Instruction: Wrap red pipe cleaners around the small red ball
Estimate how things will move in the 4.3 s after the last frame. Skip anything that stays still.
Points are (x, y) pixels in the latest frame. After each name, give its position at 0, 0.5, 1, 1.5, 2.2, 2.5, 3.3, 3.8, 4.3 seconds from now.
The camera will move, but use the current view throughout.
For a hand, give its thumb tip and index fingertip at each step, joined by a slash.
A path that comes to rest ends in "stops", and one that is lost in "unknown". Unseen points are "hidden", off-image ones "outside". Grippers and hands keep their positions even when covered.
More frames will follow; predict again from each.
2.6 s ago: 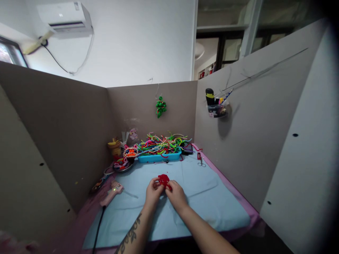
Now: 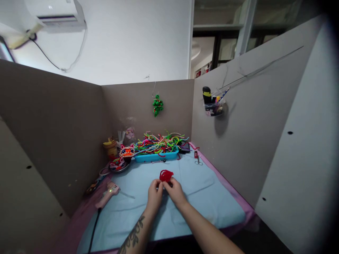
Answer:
red pipe-cleaner ball: (166, 176) (165, 175) (166, 177) (165, 177) (167, 176) (163, 187) (161, 190) (162, 188) (164, 187)
left hand: (164, 183)/(164, 185) (163, 183)/(165, 186) (162, 183)/(164, 186) (162, 184)/(164, 187) (162, 184)/(164, 184) (159, 184)/(157, 175) (160, 184)/(160, 187) (160, 184)/(160, 187) (162, 187)/(163, 188)
right hand: (164, 182)/(163, 181) (166, 180)/(166, 185) (167, 182)/(166, 183) (168, 182)/(169, 184) (167, 180)/(167, 179) (167, 183)/(162, 180) (167, 185)/(163, 183) (168, 183)/(168, 186) (170, 182)/(170, 185)

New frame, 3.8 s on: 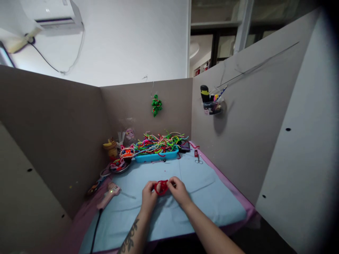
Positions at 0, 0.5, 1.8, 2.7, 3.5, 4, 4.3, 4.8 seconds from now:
left hand: (160, 184)/(160, 187) (163, 187)/(163, 188) (159, 183)/(161, 186) (159, 183)/(160, 188) (158, 183)/(157, 188) (160, 183)/(159, 189) (164, 188)/(164, 191) (164, 188)/(164, 193)
right hand: (168, 182)/(168, 185) (170, 181)/(170, 184) (183, 174)/(182, 176) (167, 185)/(164, 187) (169, 183)/(169, 185) (168, 184)/(165, 185) (168, 185)/(166, 188) (166, 186)/(164, 182)

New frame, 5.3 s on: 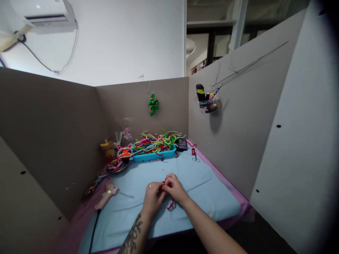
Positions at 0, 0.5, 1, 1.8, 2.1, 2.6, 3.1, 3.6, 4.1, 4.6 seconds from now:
red pipe-cleaner ball: (162, 186) (160, 181) (159, 182) (160, 177) (161, 180) (155, 177) (152, 178) (156, 179) (158, 180) (159, 179)
left hand: (165, 191)/(165, 187) (158, 185)/(159, 185) (156, 183)/(157, 182) (156, 182)/(157, 181) (156, 181)/(159, 181) (154, 180)/(156, 177) (152, 178)/(153, 175) (152, 179)/(155, 176) (154, 181)/(156, 176) (155, 182)/(157, 179)
right hand: (162, 185)/(165, 188) (166, 181)/(166, 183) (170, 180)/(171, 185) (163, 178)/(164, 171) (164, 180)/(163, 173) (163, 181)/(162, 173) (162, 182)/(159, 181) (164, 179)/(166, 180) (165, 178)/(167, 179) (166, 178)/(170, 180)

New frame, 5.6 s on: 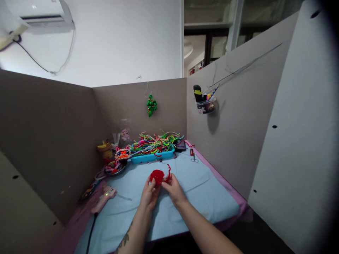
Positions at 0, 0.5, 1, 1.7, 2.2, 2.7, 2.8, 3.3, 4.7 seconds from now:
left hand: (156, 179)/(154, 174) (158, 181)/(154, 173) (156, 181)/(153, 173) (158, 181)/(154, 174) (157, 181)/(152, 175) (153, 179)/(151, 176) (153, 179)/(151, 176) (156, 181)/(151, 176) (159, 182)/(147, 175)
right hand: (161, 183)/(167, 180) (161, 184)/(167, 181) (161, 187)/(165, 182) (165, 180)/(168, 177) (166, 183)/(170, 180) (160, 193)/(158, 187) (159, 191)/(157, 188) (165, 181)/(164, 181) (162, 182)/(166, 179)

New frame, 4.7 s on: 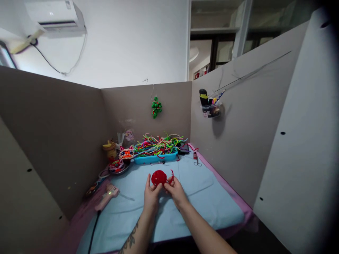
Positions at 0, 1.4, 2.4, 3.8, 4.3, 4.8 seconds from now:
left hand: (162, 183)/(149, 175) (159, 180)/(147, 173) (157, 179)/(147, 173) (160, 181)/(151, 173) (151, 180)/(146, 178) (146, 182)/(143, 183)
right hand: (164, 183)/(168, 180) (167, 183)/(163, 183) (165, 184)/(162, 185) (164, 178)/(166, 172) (163, 181)/(163, 174) (165, 178)/(168, 172)

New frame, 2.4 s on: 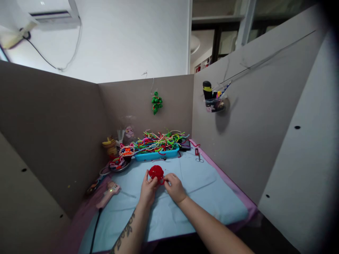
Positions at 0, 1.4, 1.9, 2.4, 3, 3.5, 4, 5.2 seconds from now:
red pipe-cleaner ball: (156, 173) (162, 175) (159, 175) (163, 173) (161, 181) (157, 180) (155, 180) (161, 184)
left hand: (158, 176)/(148, 170) (162, 178)/(152, 170) (152, 177)/(147, 176) (147, 179)/(144, 180) (154, 177)/(154, 171) (161, 183)/(156, 171) (161, 184)/(153, 171) (166, 191)/(160, 172)
right hand: (167, 181)/(163, 182) (166, 175)/(167, 169) (165, 179)/(165, 171) (167, 175)/(170, 169) (166, 175)/(167, 171) (161, 181)/(162, 173) (162, 182)/(163, 181) (163, 181)/(162, 181)

